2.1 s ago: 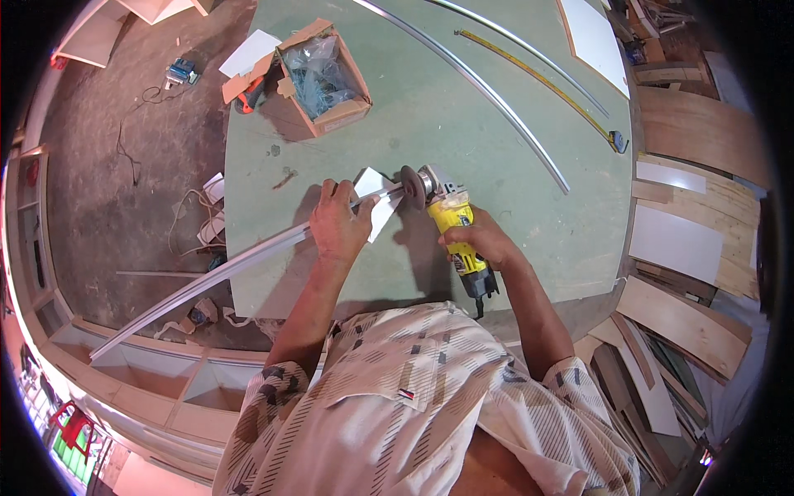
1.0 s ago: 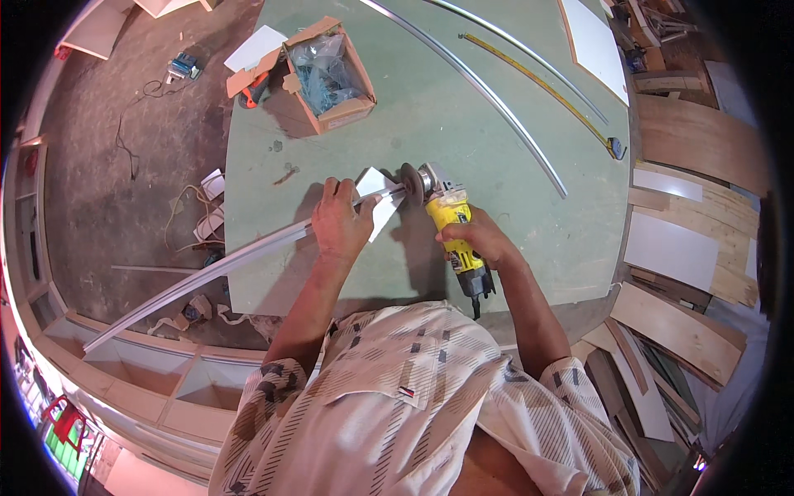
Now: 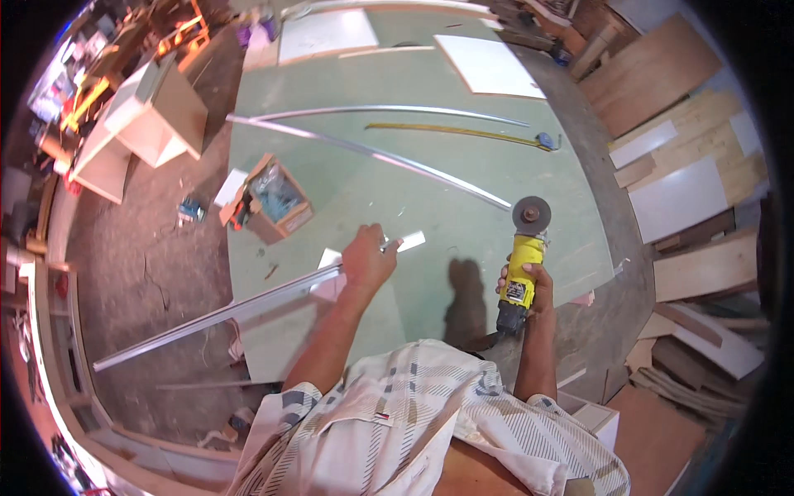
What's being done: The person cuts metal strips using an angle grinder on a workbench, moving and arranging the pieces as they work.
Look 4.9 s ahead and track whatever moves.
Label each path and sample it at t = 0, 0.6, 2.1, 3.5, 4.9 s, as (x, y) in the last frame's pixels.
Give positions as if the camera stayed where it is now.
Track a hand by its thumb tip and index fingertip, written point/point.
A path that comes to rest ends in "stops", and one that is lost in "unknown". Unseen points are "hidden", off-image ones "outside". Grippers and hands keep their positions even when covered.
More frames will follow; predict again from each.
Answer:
yellow angle grinder: (524, 264) (626, 278) (600, 243) (625, 263) outside
shorter aluminium strip: (246, 306) (385, 181) (450, 199) stops
long aluminium strip: (205, 384) (205, 384) (205, 384) (205, 384) (477, 312)
scrap of plastic wrapping: hidden (629, 266) (629, 266) (629, 266) (613, 251)
left hand: (401, 241)/(381, 241) (517, 238)/(511, 225) (531, 281)/(521, 277) (532, 322)/(520, 321) (461, 331)/(444, 317)
right hand: (526, 264)/(510, 255) (594, 281)/(579, 268) (553, 223)/(541, 220) (577, 266)/(555, 256) outside/(530, 495)

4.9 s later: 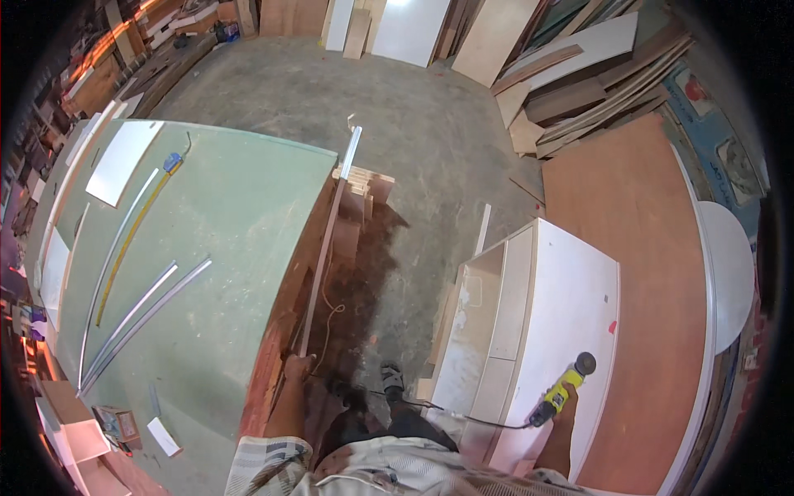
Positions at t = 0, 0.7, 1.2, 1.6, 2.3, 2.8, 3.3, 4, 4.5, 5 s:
yellow angle grinder: (562, 389) (564, 389) (568, 397) (604, 381) hidden hidden hidden hidden hidden hidden
long aluminium strip: (310, 322) (321, 309) (341, 329) (341, 356) (365, 360) (355, 385) (352, 456) outside (232, 470) (257, 417)
scrap of plastic wrapping: (354, 124) (385, 114) (428, 102) (437, 111) (445, 118) (583, 64) hidden hidden hidden hidden
left hand: (314, 353)/(296, 356) (316, 370)/(306, 357) (332, 416)/(320, 407) (327, 434)/(315, 440) (347, 437)/(337, 444) (336, 445)/(327, 441) (348, 420)/(337, 416) outside/(255, 450) (249, 479)/(239, 476) (187, 442)/(157, 444)
right hand: (565, 380)/(561, 380) (564, 383)/(561, 388) (553, 372)/(558, 379) (494, 135)/(466, 140) (504, 129)/(506, 132) (606, 80)/(607, 84) (431, 262)/(438, 266) (321, 253)/(319, 269) (281, 231)/(287, 240) (288, 207)/(288, 219)

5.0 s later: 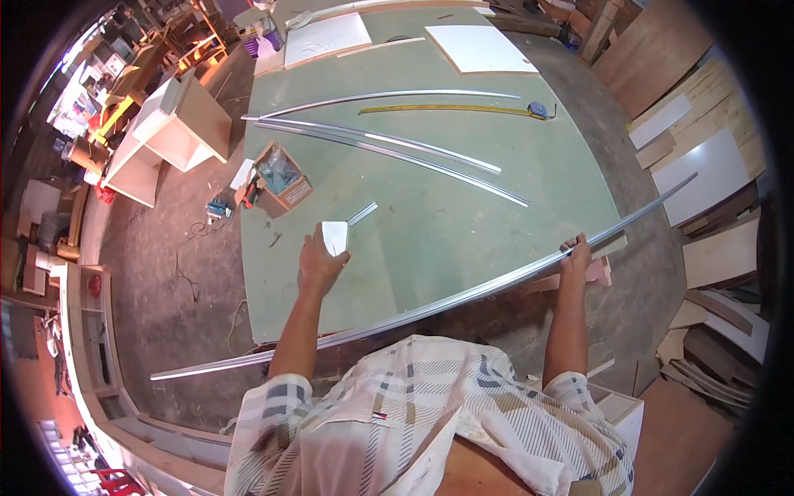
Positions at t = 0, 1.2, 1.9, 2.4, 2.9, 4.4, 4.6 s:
shorter aluminium strip: (403, 156) (403, 156) (363, 150) (376, 145) (432, 122) (403, 134) (403, 134)
long aluminium strip: (440, 305) (454, 241) (389, 258) (382, 255) (381, 275) (737, 159) (740, 178)
small white wooden block: (333, 238) (421, 257) stops
left hand: (347, 252)/(313, 222) (412, 263)/(413, 242) (350, 271)/(336, 253) (356, 269)/(344, 259) (358, 287)/(342, 279) (424, 344)/(419, 329) (430, 360)/(423, 348)
right hand: (584, 229)/(578, 235) (575, 209)/(573, 217) (475, 191)/(478, 180) (500, 185)/(503, 181) (482, 176)/(485, 177) (725, 179)/(713, 189) (724, 198)/(711, 210)

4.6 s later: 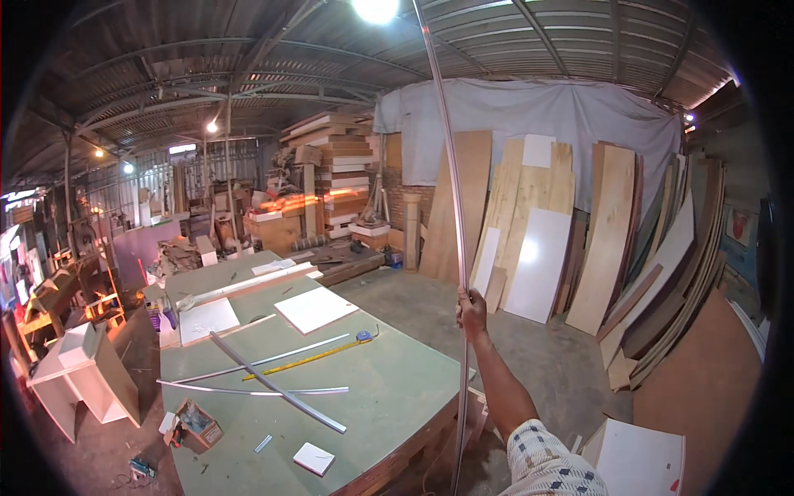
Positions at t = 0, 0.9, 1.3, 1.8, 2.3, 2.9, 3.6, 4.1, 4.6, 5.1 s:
shorter aluminium strip: (273, 387) (273, 387) (273, 387) (273, 387) (273, 387) (273, 387) (273, 387) (273, 387) (259, 378) (265, 370)
long aluminium strip: (463, 260) (349, 260) (294, 265) (283, 268) (246, 274) (248, 461) (333, 471) (308, 481) (293, 489) (287, 491)
small white wooden block: (314, 459) (314, 459) (314, 459) (314, 459) (314, 459) (314, 459) (314, 459) (303, 464) (278, 471) (278, 471)
left hand: outside outside outside outside outside/(249, 495) (130, 479)/(139, 476) outside outside outside outside
right hand: (461, 283)/(461, 298) (325, 188)/(326, 208) (251, 158)/(254, 176) (210, 122)/(210, 134) (206, 229)/(212, 246) (352, 418)/(365, 414) (338, 418)/(338, 412) (297, 466)/(303, 449) (303, 421)/(310, 409) (321, 404)/(324, 403)

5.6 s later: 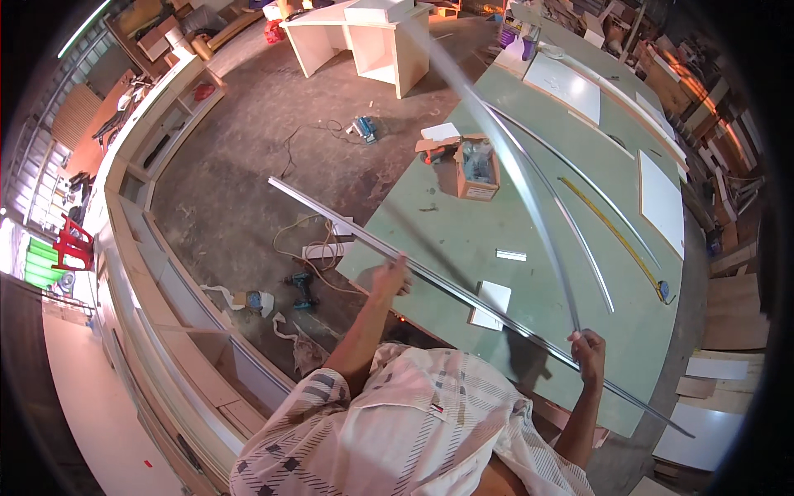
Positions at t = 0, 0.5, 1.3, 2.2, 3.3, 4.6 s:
shorter aluminium strip: (527, 186) (391, 272) (384, 263) (406, 268) (381, 251) (403, 265)
long aluminium strip: (475, 301) (468, 296) (460, 292) (485, 311) (441, 280) (499, 319)
left hand: (404, 250)/(406, 270) (322, 223)/(339, 222) (332, 217)/(338, 218) (332, 210)/(335, 214) (277, 185)/(280, 182) (273, 184)/(269, 175)
right hand: (574, 331)/(572, 339) (520, 344)/(533, 353) (497, 334)/(511, 333) (519, 335)/(530, 322) stops

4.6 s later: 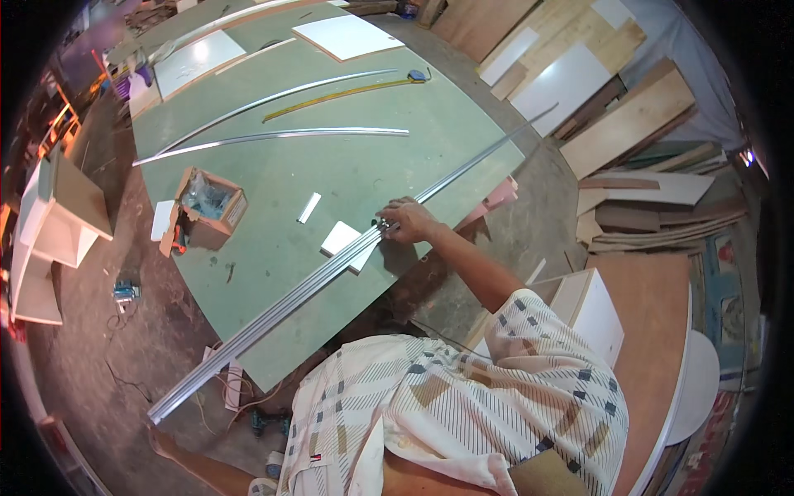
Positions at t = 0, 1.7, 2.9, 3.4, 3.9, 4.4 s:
yellow angle grinder: hidden (567, 336) (476, 205) (457, 226) stops
shorter aluminium strip: (273, 320) (309, 291) (309, 291) (318, 284) stops
long aluminium strip: (360, 243) (408, 207) (408, 207) (393, 219) stops
left hand: (159, 421)/(149, 421) (559, 339)/(542, 330) (428, 238)/(414, 240) (351, 224)/(348, 236) (348, 225)/(349, 239) (346, 228)/(350, 239)
right hand: (389, 230)/(381, 211) (565, 334)/(566, 329) (469, 206)/(467, 204) (453, 234)/(450, 222) stops

